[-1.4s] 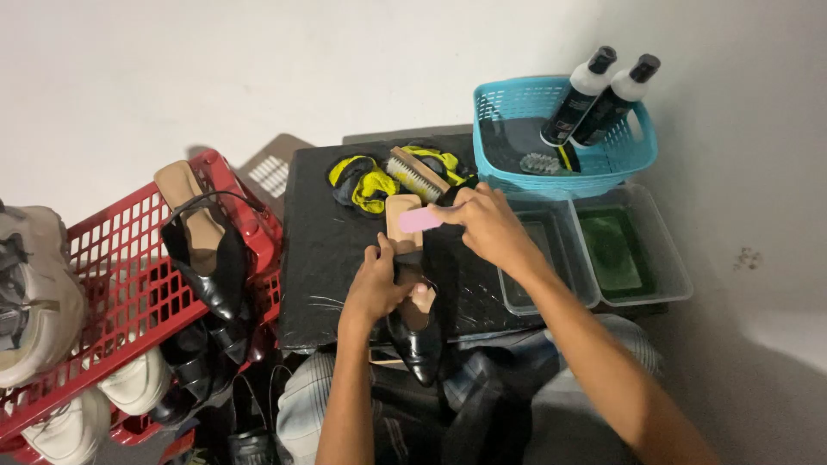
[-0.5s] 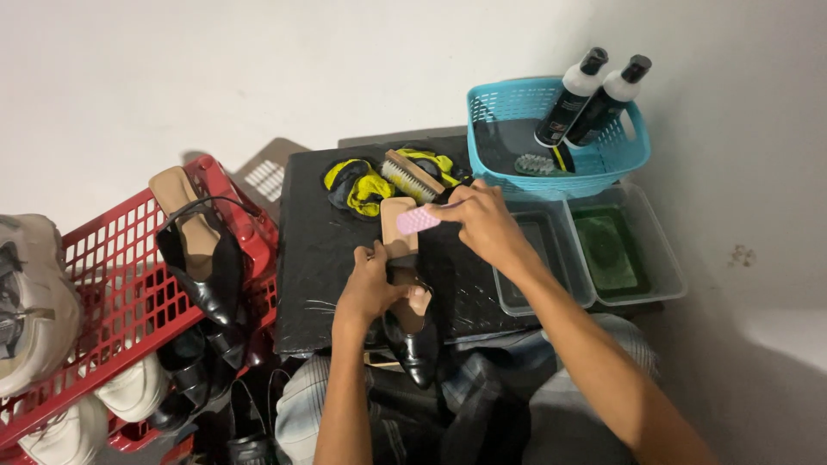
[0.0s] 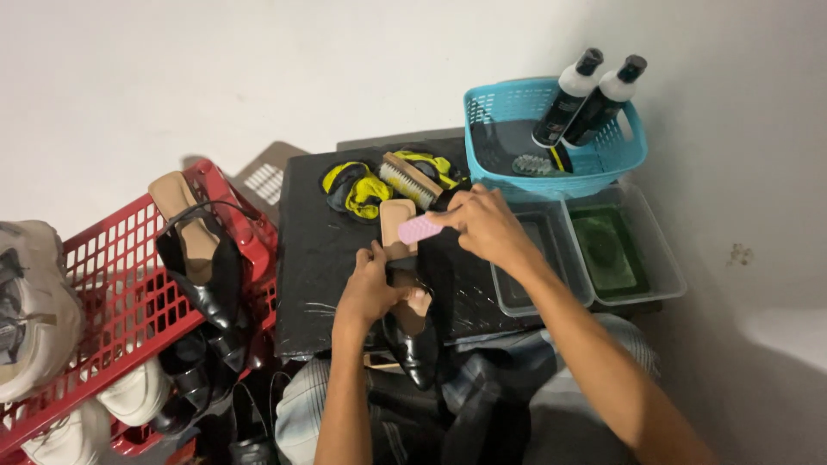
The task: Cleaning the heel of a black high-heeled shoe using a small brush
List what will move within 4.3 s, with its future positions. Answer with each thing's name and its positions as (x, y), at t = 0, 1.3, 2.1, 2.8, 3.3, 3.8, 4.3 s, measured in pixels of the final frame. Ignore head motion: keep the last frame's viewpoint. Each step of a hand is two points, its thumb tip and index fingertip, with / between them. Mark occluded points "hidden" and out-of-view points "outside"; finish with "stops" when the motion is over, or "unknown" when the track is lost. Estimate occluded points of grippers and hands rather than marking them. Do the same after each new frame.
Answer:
small pink brush: (430, 225) (433, 211) (429, 216) (427, 224) (426, 217) (424, 204) (418, 204)
right hand: (465, 232)/(449, 231) (467, 229)/(454, 215) (462, 228)/(432, 214) (462, 232)/(433, 220) (462, 229)/(427, 214) (456, 224)/(433, 218) (428, 221)/(429, 232)

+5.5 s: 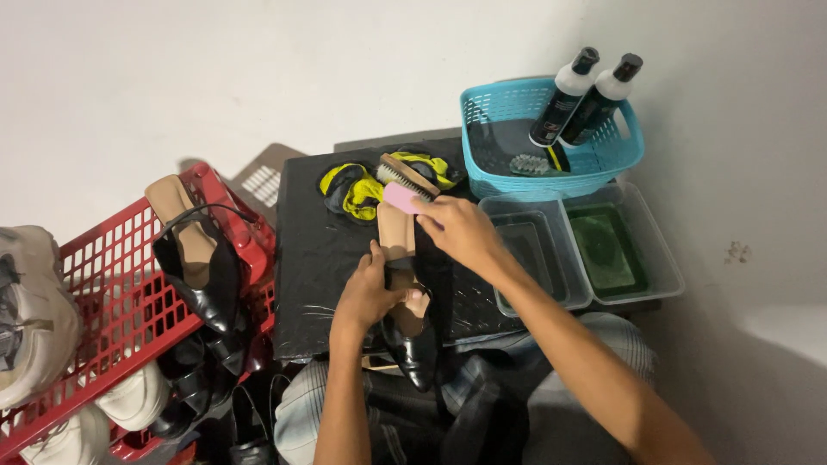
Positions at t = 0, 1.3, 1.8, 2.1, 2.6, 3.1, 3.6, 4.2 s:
small pink brush: (410, 201) (409, 203) (410, 204) (407, 206) (404, 212) (403, 218) (403, 206) (413, 203)
right hand: (417, 218)/(417, 218) (425, 215)/(417, 196) (428, 213)/(418, 195) (424, 216)/(413, 197) (423, 221)/(411, 201) (422, 223)/(406, 205) (417, 219)/(408, 205) (428, 214)/(416, 197)

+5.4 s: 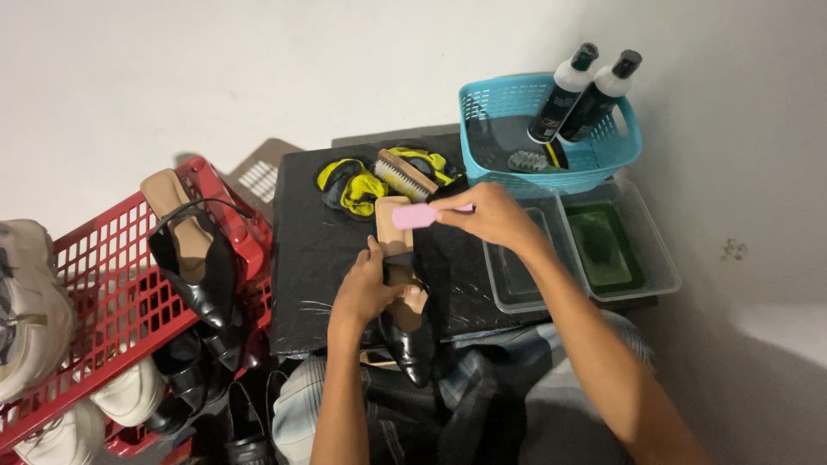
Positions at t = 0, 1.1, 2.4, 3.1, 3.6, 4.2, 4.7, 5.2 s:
small pink brush: (426, 214) (421, 206) (405, 207) (408, 201) (403, 211) (401, 206) (408, 199) (427, 199)
right hand: (439, 220)/(433, 207) (433, 212)/(426, 199) (420, 221)/(407, 205) (421, 222)/(409, 206) (418, 216)/(404, 199) (417, 213)/(406, 197) (424, 208)/(414, 189) (442, 203)/(430, 191)

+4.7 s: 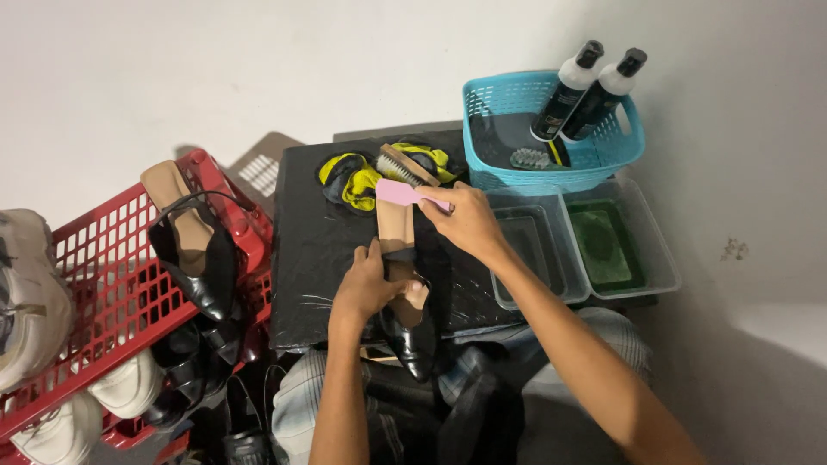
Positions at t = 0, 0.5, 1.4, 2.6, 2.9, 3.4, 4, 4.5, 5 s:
small pink brush: (410, 195) (429, 194) (432, 212) (431, 214) (428, 196) (413, 196) (402, 200) (406, 215) (402, 219)
right hand: (425, 204)/(416, 185) (444, 199)/(432, 186) (447, 214)/(437, 201) (447, 212)/(436, 199) (439, 200)/(431, 188) (426, 207)/(414, 188) (415, 218)/(403, 203) stops

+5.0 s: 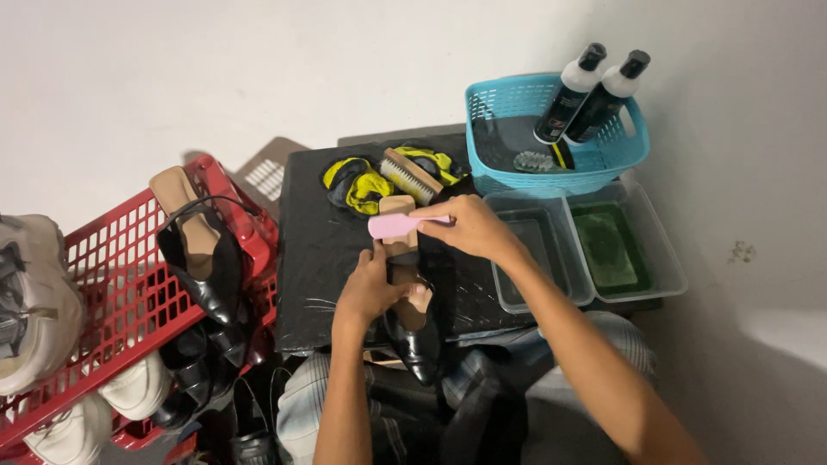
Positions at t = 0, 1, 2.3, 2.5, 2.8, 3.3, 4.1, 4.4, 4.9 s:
small pink brush: (406, 223) (429, 199) (437, 218) (436, 209) (436, 211) (438, 201) (407, 211) (409, 215) (407, 227)
right hand: (421, 221)/(411, 207) (436, 204)/(427, 196) (454, 217)/(441, 206) (453, 212)/(441, 202) (451, 215)/(441, 203) (449, 209)/(439, 199) (425, 216)/(411, 201) (425, 217)/(413, 203) (421, 224)/(410, 211)

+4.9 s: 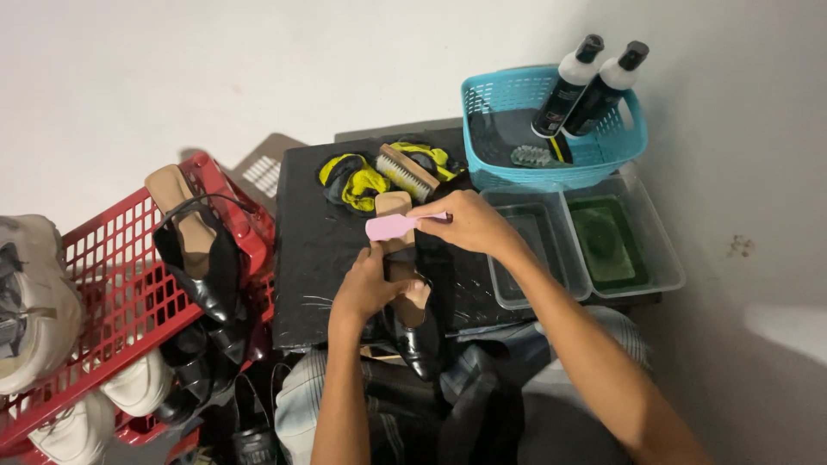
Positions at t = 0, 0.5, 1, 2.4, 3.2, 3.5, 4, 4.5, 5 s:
small pink brush: (403, 225) (403, 202) (426, 195) (434, 219) (435, 215) (435, 217) (437, 208) (437, 209) (436, 216)
right hand: (417, 221)/(406, 208) (417, 207)/(405, 192) (440, 200)/(430, 189) (449, 216)/(443, 205) (449, 214)/(443, 202) (450, 215)/(444, 202) (451, 208)/(446, 198) (449, 207)/(443, 193) (448, 212)/(442, 200)

